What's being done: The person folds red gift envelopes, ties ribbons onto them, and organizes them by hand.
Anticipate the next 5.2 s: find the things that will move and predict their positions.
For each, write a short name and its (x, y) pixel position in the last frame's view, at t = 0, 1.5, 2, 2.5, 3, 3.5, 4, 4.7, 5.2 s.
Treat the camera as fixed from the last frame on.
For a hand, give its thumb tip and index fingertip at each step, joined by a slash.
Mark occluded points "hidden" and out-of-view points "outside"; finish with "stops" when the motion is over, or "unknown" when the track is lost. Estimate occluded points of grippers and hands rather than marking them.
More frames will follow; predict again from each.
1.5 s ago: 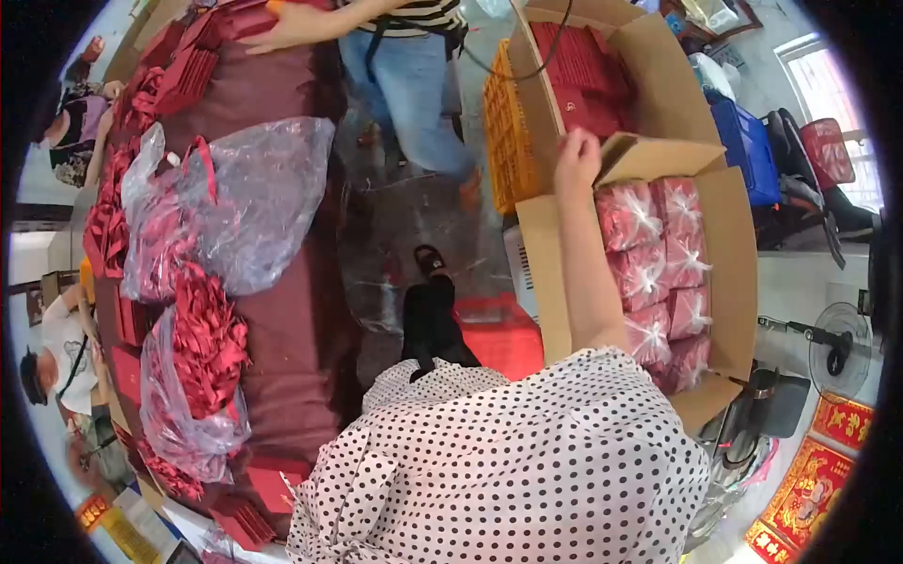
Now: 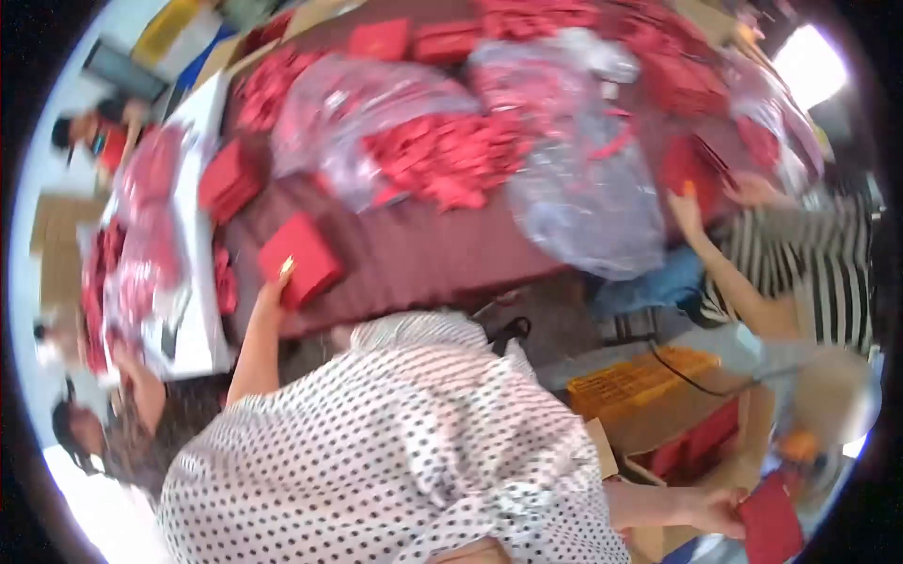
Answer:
stack of red envelopes: (301, 261) (270, 316) (252, 308) (258, 315) (260, 313) (260, 315) (257, 315) (263, 323) (207, 318)
left hand: (262, 315)/(267, 311) (259, 318)/(262, 311) (259, 324)/(277, 300) (278, 328)/(291, 308) (281, 326)/(297, 309) (281, 327)/(295, 309) (277, 328)/(292, 308) (274, 330)/(290, 306) (219, 333)/(222, 316)
right hand: (745, 514)/(759, 506) (276, 247)/(293, 247) (240, 271)/(253, 284) (237, 299)/(251, 304) (244, 300)/(261, 300) (245, 303)/(264, 299) (243, 307)/(266, 300) (240, 328)/(257, 302) (229, 304)/(242, 298)

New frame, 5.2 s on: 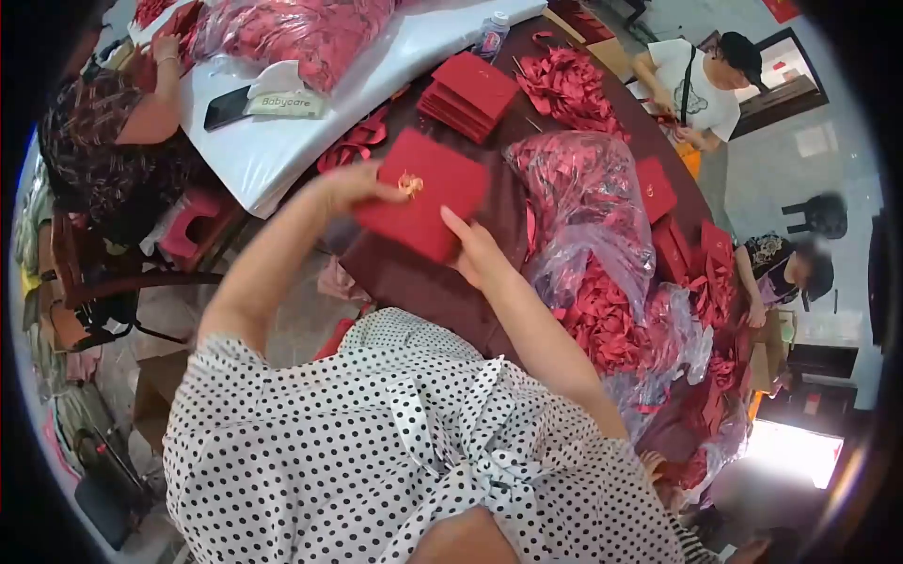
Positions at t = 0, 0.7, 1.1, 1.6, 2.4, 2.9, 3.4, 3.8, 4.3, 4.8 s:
stack of red envelopes: (423, 193) (393, 147) (403, 128) (411, 139) (384, 129) (358, 135) (358, 135) (358, 135) hidden hidden
left hand: (415, 228)/(422, 202) (385, 139)/(408, 129) (398, 138)/(433, 115) (395, 199)/(448, 186) (365, 165)/(399, 152) (378, 174)/(409, 145) (469, 373)/(498, 372) (507, 449)/(525, 448) (516, 489)/(520, 495) outside
right hand: (456, 225)/(451, 218) (390, 163)/(362, 185) (454, 277)/(441, 278) (472, 288)/(464, 284) (412, 148)/(407, 173) (462, 304)/(456, 306) (485, 421)/(487, 415) (518, 485)/(518, 478) outside outside

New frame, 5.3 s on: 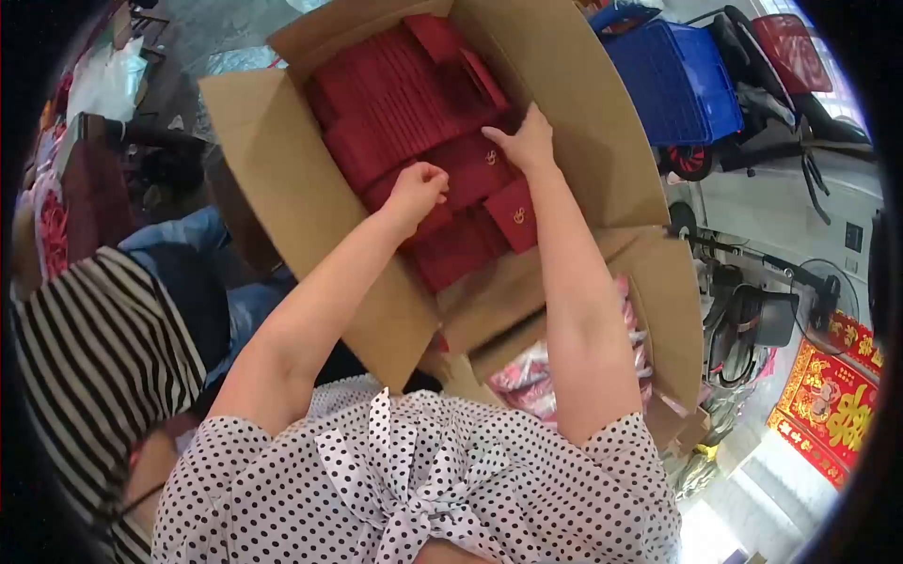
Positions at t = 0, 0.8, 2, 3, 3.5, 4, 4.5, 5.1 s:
stack of red envelopes: hidden (465, 94) (461, 96) (433, 90) (433, 89) (443, 79) (434, 95) (439, 97)
left hand: (445, 165)/(446, 170) (435, 112)/(444, 92) (445, 116)/(441, 100) (427, 53)/(417, 55) (428, 56)/(416, 57) (435, 50)/(421, 53) (435, 57)/(407, 57) (442, 66)/(422, 59)
right hand: (493, 129)/(535, 120) (483, 91)/(489, 91) (468, 85)/(516, 84) (440, 75)/(448, 75) (453, 72)/(455, 75) (439, 89)/(456, 74) (437, 89)/(458, 77) (453, 87)/(462, 82)

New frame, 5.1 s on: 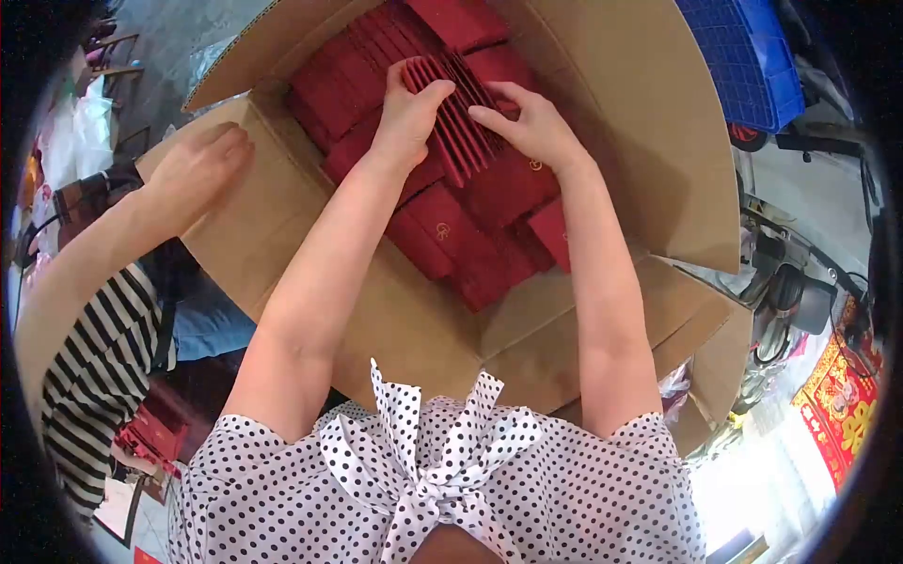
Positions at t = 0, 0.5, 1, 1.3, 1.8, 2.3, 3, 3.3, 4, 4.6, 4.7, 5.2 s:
stack of red envelopes: (454, 120) (453, 116) (476, 98) (467, 152) (472, 231) (428, 265) (445, 213) (455, 214) (437, 206) (398, 186) (441, 193) (445, 194)
red envelope: hidden hidden hidden hidden (547, 202) (547, 202) (580, 190) (591, 184) (564, 199) (470, 218) (450, 216) (452, 211)
left hand: (452, 76)/(421, 61) (453, 73)/(417, 55) (445, 47)/(428, 45) (375, 62)/(469, 69) (412, 118)/(506, 149) (376, 184)/(457, 200) (407, 208)/(402, 176) (416, 222)/(404, 196) (400, 211)/(391, 184) (408, 209)/(411, 181) (410, 204)/(423, 182) (374, 215)/(406, 180)
right hand: (473, 108)/(485, 88) (541, 36)/(567, 14) (494, 123)/(486, 105) (480, 214)/(493, 145) (490, 267)/(489, 216) (454, 303)/(464, 257) (552, 172)/(598, 150) (556, 204)/(597, 179) (605, 193)/(594, 170) (537, 266)/(540, 248) (472, 270)/(483, 251) (447, 249)/(449, 237)

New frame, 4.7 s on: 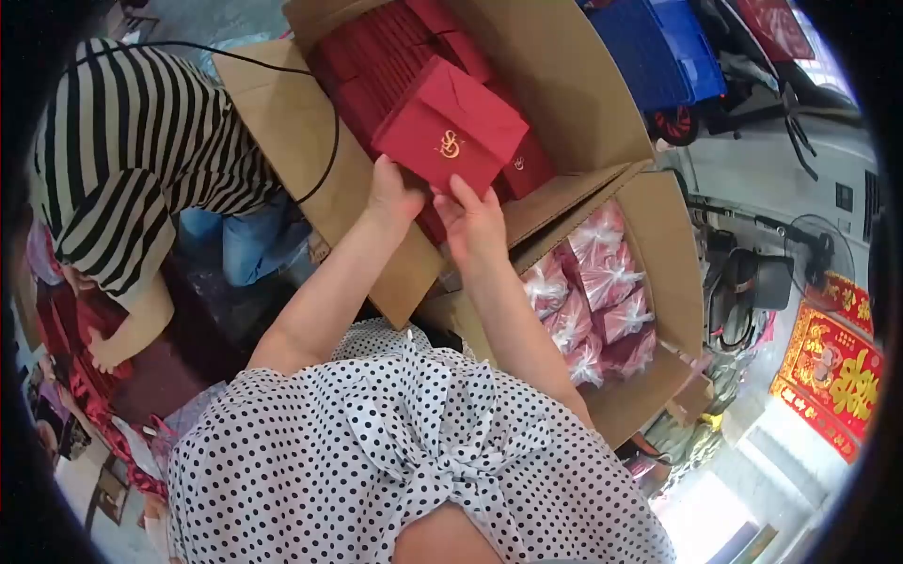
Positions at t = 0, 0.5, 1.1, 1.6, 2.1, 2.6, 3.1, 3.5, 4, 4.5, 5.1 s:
stack of red envelopes: (440, 124) (449, 118) (420, 145) (411, 144) (417, 155) (441, 158) (402, 251) (295, 342) outside outside outside
stack of red envelopes: (523, 165) (523, 165) (523, 165) (532, 177) (531, 170) (537, 170) (585, 150) (576, 163) (319, 448) (258, 551) outside
left hand: (411, 130)/(422, 118) (383, 124)/(409, 111) (406, 143)/(392, 134) (399, 146)/(385, 138) (401, 159)/(389, 151) (420, 160)/(404, 145) (367, 247)/(355, 212) (269, 356)/(258, 320) outside/(237, 562) outside outside
right hand: (476, 180)/(483, 169) (448, 167)/(446, 166) (523, 143)/(514, 158) (516, 184)/(509, 195) (545, 188)/(526, 193) (552, 175)/(536, 176) (583, 178)/(576, 164) (574, 169)/(551, 129) (323, 430)/(293, 413) (270, 555)/(235, 520) outside/(259, 546)

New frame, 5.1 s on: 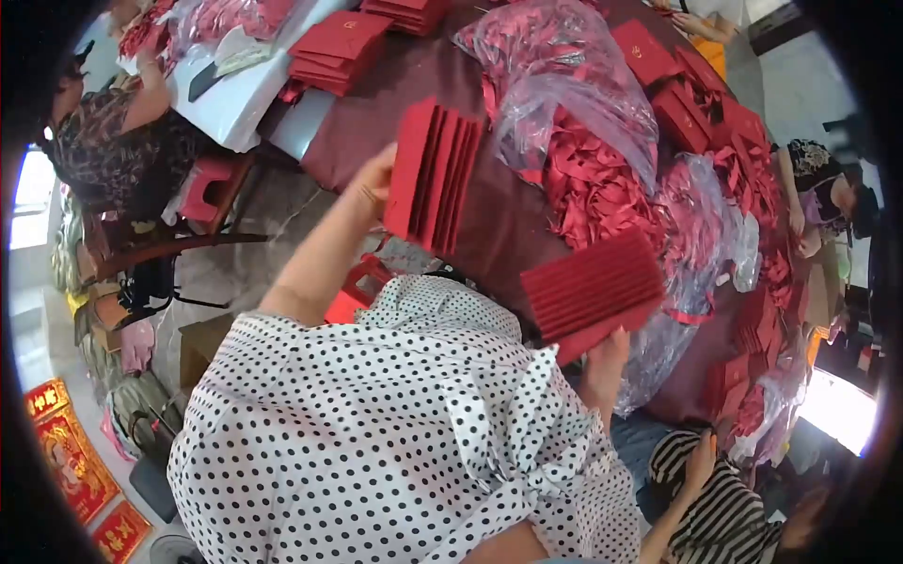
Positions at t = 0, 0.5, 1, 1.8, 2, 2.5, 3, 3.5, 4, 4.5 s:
stack of red envelopes: (433, 176) (413, 136) stops
stack of red envelopes: (594, 293) (530, 252) (483, 271) (483, 236) (485, 237) (478, 234) (473, 236) (455, 240) (300, 205) (231, 213)
small stack of red envelopes: hidden hidden hidden hidden hidden hidden hidden (505, 259) (536, 154) (401, 145)
left hand: (416, 158)/(441, 144) (404, 112)/(405, 89) (470, 291)/(490, 253) (488, 249)/(474, 194) (487, 251)/(469, 196) (482, 246)/(469, 196) (485, 250)/(469, 194) (449, 241)/(440, 194) (326, 242)/(328, 204) (208, 255)/(206, 227)
right hand: (606, 339)/(613, 303) (580, 281)/(580, 251) (513, 273)/(504, 240) (501, 232)/(495, 219) (500, 232)/(505, 216) (488, 228)/(506, 209) (484, 224)/(504, 205) (491, 234)/(524, 212) (547, 200)/(563, 171) (419, 173)/(387, 148)

